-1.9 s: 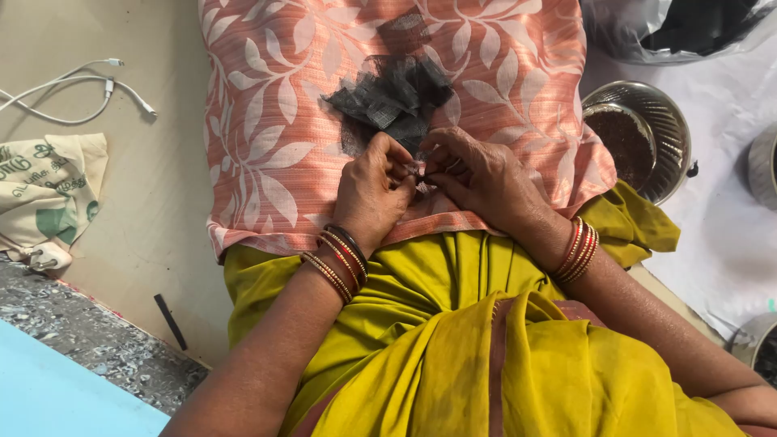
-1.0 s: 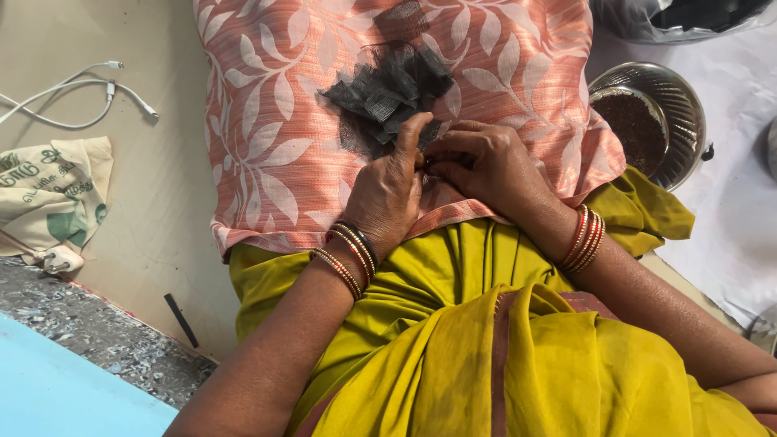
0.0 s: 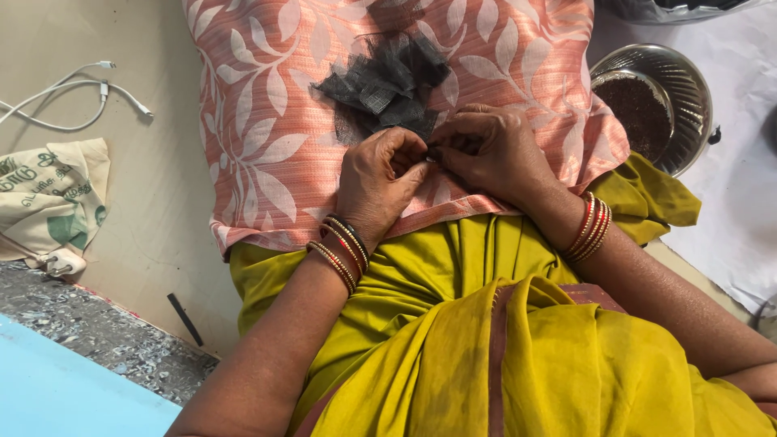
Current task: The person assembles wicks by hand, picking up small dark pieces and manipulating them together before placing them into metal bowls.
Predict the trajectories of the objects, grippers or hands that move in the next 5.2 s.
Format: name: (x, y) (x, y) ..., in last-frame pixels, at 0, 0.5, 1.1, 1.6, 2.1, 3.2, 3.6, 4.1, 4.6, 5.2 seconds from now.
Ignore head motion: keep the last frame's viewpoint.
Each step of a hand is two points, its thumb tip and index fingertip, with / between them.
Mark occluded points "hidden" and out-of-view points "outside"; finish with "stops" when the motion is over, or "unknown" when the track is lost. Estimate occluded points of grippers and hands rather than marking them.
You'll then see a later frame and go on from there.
small rolled black mesh wick: (431, 153) (416, 154) (420, 169) (425, 179) (425, 164) (428, 163) (387, 134) stops
left hand: (427, 164)/(421, 150) (419, 158)/(417, 143) (418, 174)/(404, 130) (424, 166)/(412, 131) (432, 174)/(439, 151) (424, 173)/(428, 167) (384, 126)/(393, 133) (381, 120)/(390, 127) (388, 120)/(397, 124) (380, 125)/(389, 131)
right hand: (440, 155)/(438, 142) (433, 168)/(425, 153) (439, 178)/(418, 159) (438, 177)/(427, 166) (433, 159)/(433, 155) (436, 156)/(437, 141) (438, 154)/(433, 151) (421, 179)/(424, 177) (479, 134)/(474, 123) (688, 98)/(691, 84)

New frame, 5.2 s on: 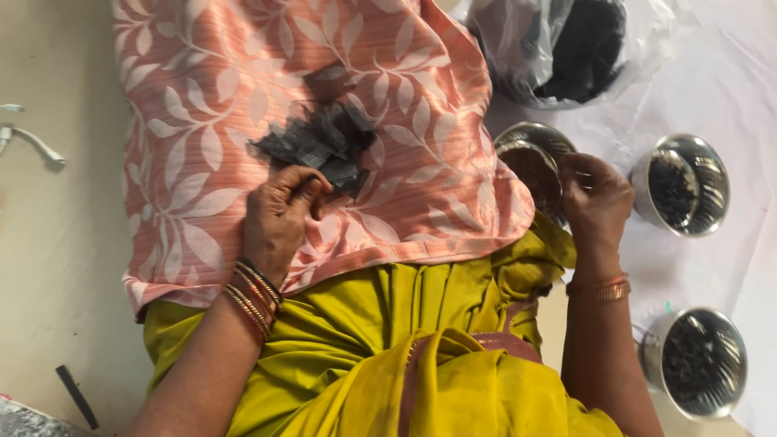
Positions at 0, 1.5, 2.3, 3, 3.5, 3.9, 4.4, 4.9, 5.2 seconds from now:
small rolled black mesh wick: (324, 182) (369, 212) (353, 204) (378, 210) (347, 202) (369, 203) (383, 205) (365, 197) (361, 197)
left hand: (318, 178)/(327, 183) (378, 245)/(366, 203) (362, 210)/(364, 225) (370, 234)/(372, 217) (354, 215)/(361, 219) (374, 206)/(373, 210) (369, 220)/(374, 210) (367, 196)/(371, 204) (366, 197)/(375, 202)
right hand: (567, 167)/(568, 156) (378, 200)/(390, 212) (373, 232)/(358, 205) (384, 209)/(401, 212) (368, 236)/(323, 202) (376, 212)/(340, 173) (385, 201)/(371, 174) (378, 205)/(369, 176) (373, 229)/(363, 190)

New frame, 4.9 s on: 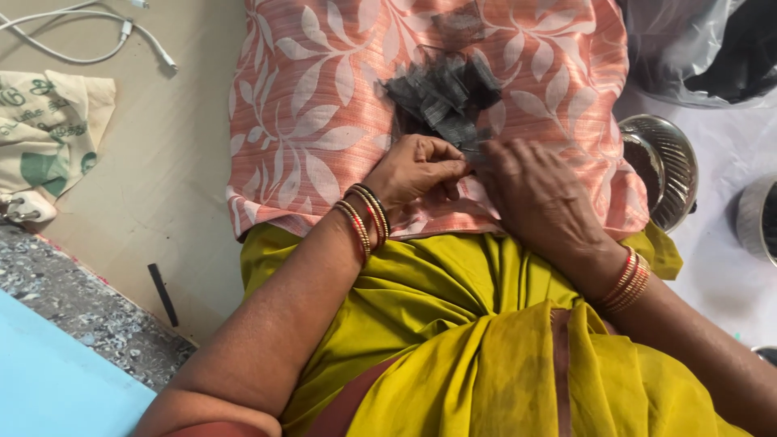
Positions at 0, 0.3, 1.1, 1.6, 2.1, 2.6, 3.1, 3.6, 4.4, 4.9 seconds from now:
left hand: (468, 164)/(468, 173) (465, 164)/(472, 172) (471, 170)/(471, 166) (470, 165)/(471, 157) (460, 144)/(462, 148) (467, 161)/(475, 169) (458, 174)/(463, 174) (469, 174)/(481, 190) (466, 173)/(468, 188) (464, 169)/(451, 184)
right hand: (488, 173)/(487, 141) (474, 197)/(474, 155) (480, 169)/(479, 194) (483, 155)/(482, 177) (469, 153)/(463, 173) (471, 170)/(465, 154) (476, 175)/(481, 162) (489, 174)/(483, 165) (484, 176)/(477, 164) (475, 188)/(469, 162)

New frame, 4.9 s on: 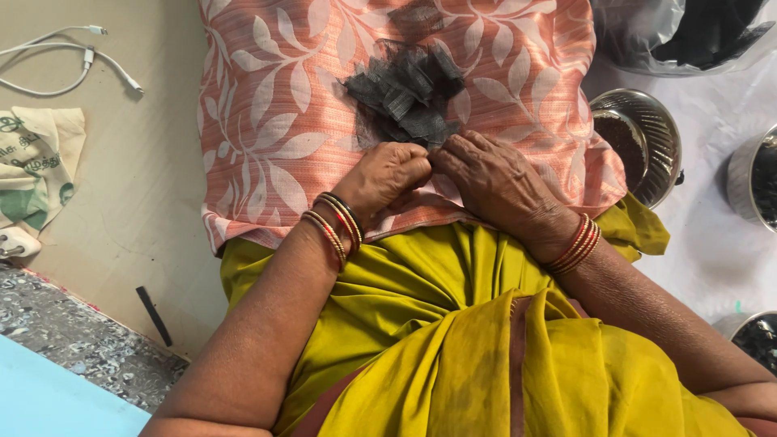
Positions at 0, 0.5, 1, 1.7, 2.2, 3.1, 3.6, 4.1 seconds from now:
small rolled black mesh wick: (431, 157) (449, 160) (430, 155) (440, 164) (438, 160) (435, 154) (442, 157) (444, 151)
left hand: (430, 162)/(418, 179) (449, 182)/(441, 171) (431, 158)/(430, 174) (443, 178)/(432, 173) (428, 161)/(433, 171) (436, 163)/(422, 162) (444, 176)/(431, 172) (452, 186)/(441, 169)
right hand: (444, 181)/(434, 155) (453, 165)/(456, 173) (439, 184)/(439, 151) (446, 160)/(451, 175) (426, 181)/(415, 145) (441, 163)/(440, 99) (444, 164)/(439, 131) (444, 158)/(433, 139)

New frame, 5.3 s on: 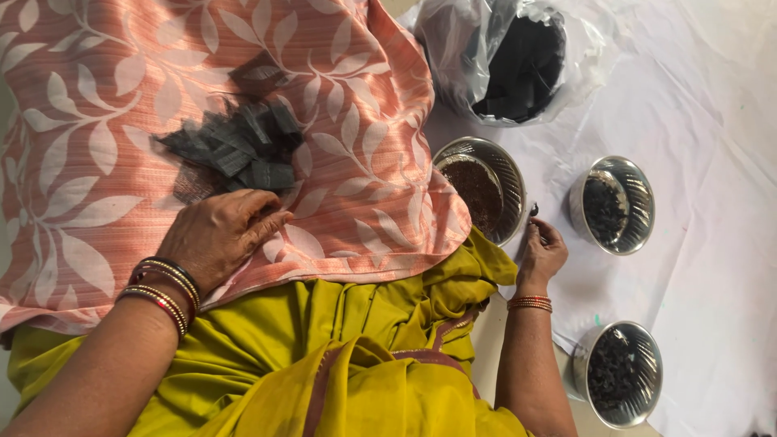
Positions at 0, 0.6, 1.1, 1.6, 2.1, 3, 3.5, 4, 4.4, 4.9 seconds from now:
right hand: (532, 224)/(533, 219) (537, 214)/(539, 213) (523, 206)/(527, 212) (546, 206)/(548, 208) (518, 209)/(521, 211) (530, 227)/(534, 224) (536, 239)/(536, 222) (516, 235)/(533, 220) (522, 226)/(547, 221) (544, 203)/(583, 206)

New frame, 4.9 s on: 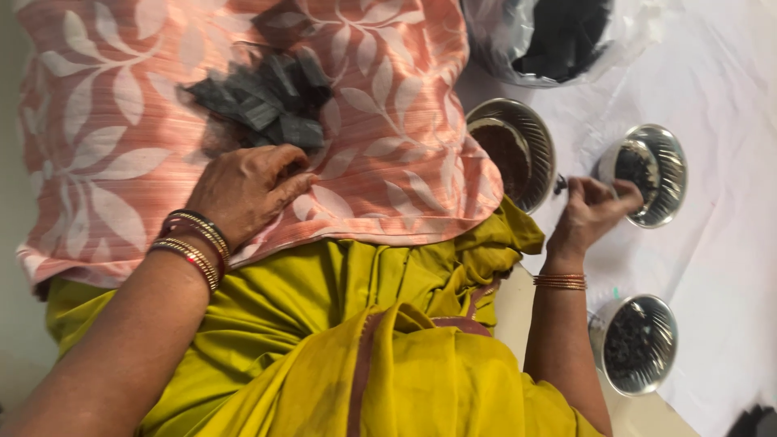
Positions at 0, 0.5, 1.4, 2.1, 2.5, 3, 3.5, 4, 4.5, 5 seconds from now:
steel bowl of brown powder: (510, 155) (510, 155) (508, 157) (568, 111) (508, 144) (516, 151) (520, 163) stops
clear plastic bag of black mesh pieces: (554, 36) (554, 36) (554, 36) (554, 36) (554, 36) (554, 36) (554, 36) outside outside outside
right hand: (577, 177)/(619, 181) (566, 254)/(567, 252) (566, 200)/(544, 195) (585, 167)/(580, 163) (530, 193)/(529, 196) (495, 165)/(499, 147) (449, 184)/(445, 166) (472, 100)/(475, 86) (459, 95)/(472, 73) (449, 88)/(465, 71)

